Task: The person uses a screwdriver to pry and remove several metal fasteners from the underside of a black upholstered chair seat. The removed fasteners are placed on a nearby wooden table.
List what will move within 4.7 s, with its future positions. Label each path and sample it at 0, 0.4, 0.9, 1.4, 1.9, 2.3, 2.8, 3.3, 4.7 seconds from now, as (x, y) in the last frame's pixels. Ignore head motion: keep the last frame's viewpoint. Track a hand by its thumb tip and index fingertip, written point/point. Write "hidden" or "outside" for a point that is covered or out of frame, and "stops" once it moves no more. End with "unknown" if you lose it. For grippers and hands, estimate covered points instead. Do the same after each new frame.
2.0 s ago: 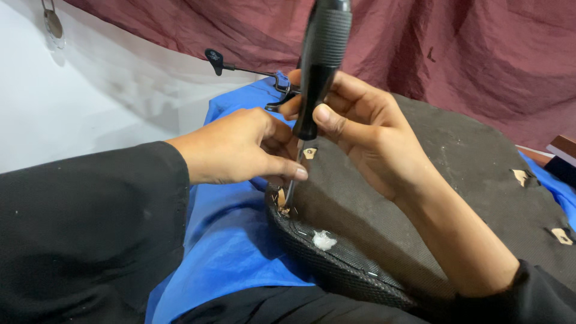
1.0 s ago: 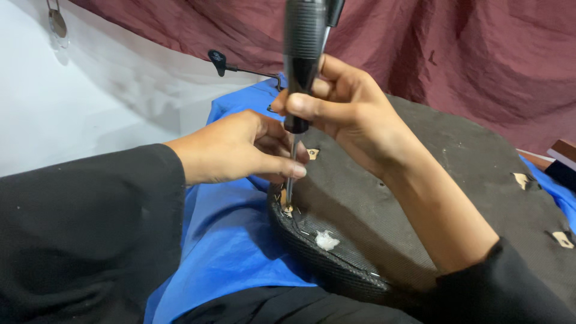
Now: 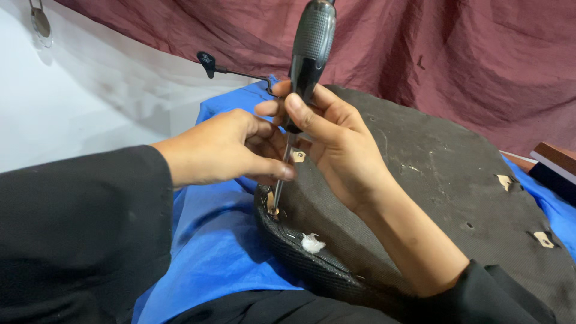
black-handled screwdriver: (300, 101) (299, 98) (302, 102) (310, 100) (320, 100) (309, 100) (322, 104) (309, 99) (304, 105)
left hand: (286, 173)/(287, 163) (286, 162)/(284, 165) (293, 170)/(289, 174) (291, 164)/(289, 162) (294, 156)/(299, 153) (294, 156)/(304, 154) (286, 166)/(291, 158) (292, 170)/(284, 162) (291, 171)/(300, 166)
right hand: (295, 102)/(276, 92) (308, 97)/(283, 80) (307, 99)/(286, 83) (313, 103)/(291, 80) (303, 109)/(292, 77) (311, 106)/(298, 81) (308, 103)/(294, 81) (307, 103)/(292, 74) (314, 107)/(297, 86)

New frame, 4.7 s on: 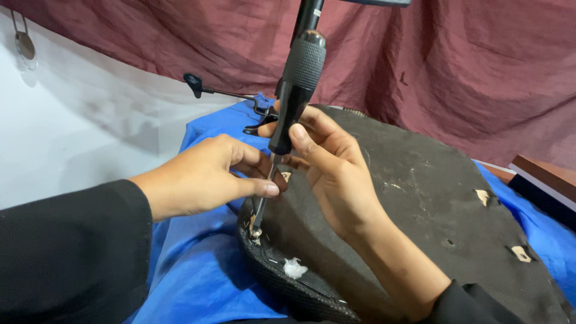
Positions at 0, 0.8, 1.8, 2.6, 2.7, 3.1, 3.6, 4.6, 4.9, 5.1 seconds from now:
black-handled screwdriver: (285, 129) (288, 130) (299, 129) (296, 125) (295, 125) (283, 124) (293, 124) (283, 120) (277, 119) (282, 123)
left hand: (276, 191)/(285, 185) (282, 196)/(292, 184) (275, 203)/(270, 193) (261, 237)/(272, 229) (260, 236)/(263, 228) (265, 237)/(267, 226) (258, 240)/(280, 227) (256, 237)/(274, 223) stops
right hand: (294, 132)/(279, 111) (294, 135)/(282, 102) (290, 141)/(286, 100) (291, 137)/(287, 92) (290, 138)/(287, 98) (278, 129)/(266, 108) (290, 122)/(285, 93) (273, 107)/(272, 83) (280, 110)/(270, 95) (276, 109)/(274, 95)

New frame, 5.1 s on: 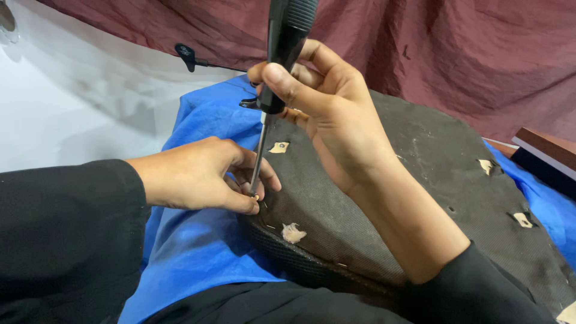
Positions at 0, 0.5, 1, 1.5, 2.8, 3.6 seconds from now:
black-handled screwdriver: (276, 86) (282, 85) (303, 71) (402, 68) (452, 170) (457, 174)
small metal screw: (254, 198) (250, 197) hidden hidden (432, 191) (429, 190)
left hand: (255, 208)/(272, 193) (255, 209)/(276, 187) (270, 186)/(277, 168) (304, 142)/(315, 129) (430, 180)/(427, 167) (426, 187)/(428, 165)
right hand: (270, 69)/(267, 55) (284, 74)/(274, 52) (313, 57)/(309, 35) (409, 46)/(401, 40) (441, 186)/(430, 182) (443, 193)/(434, 194)

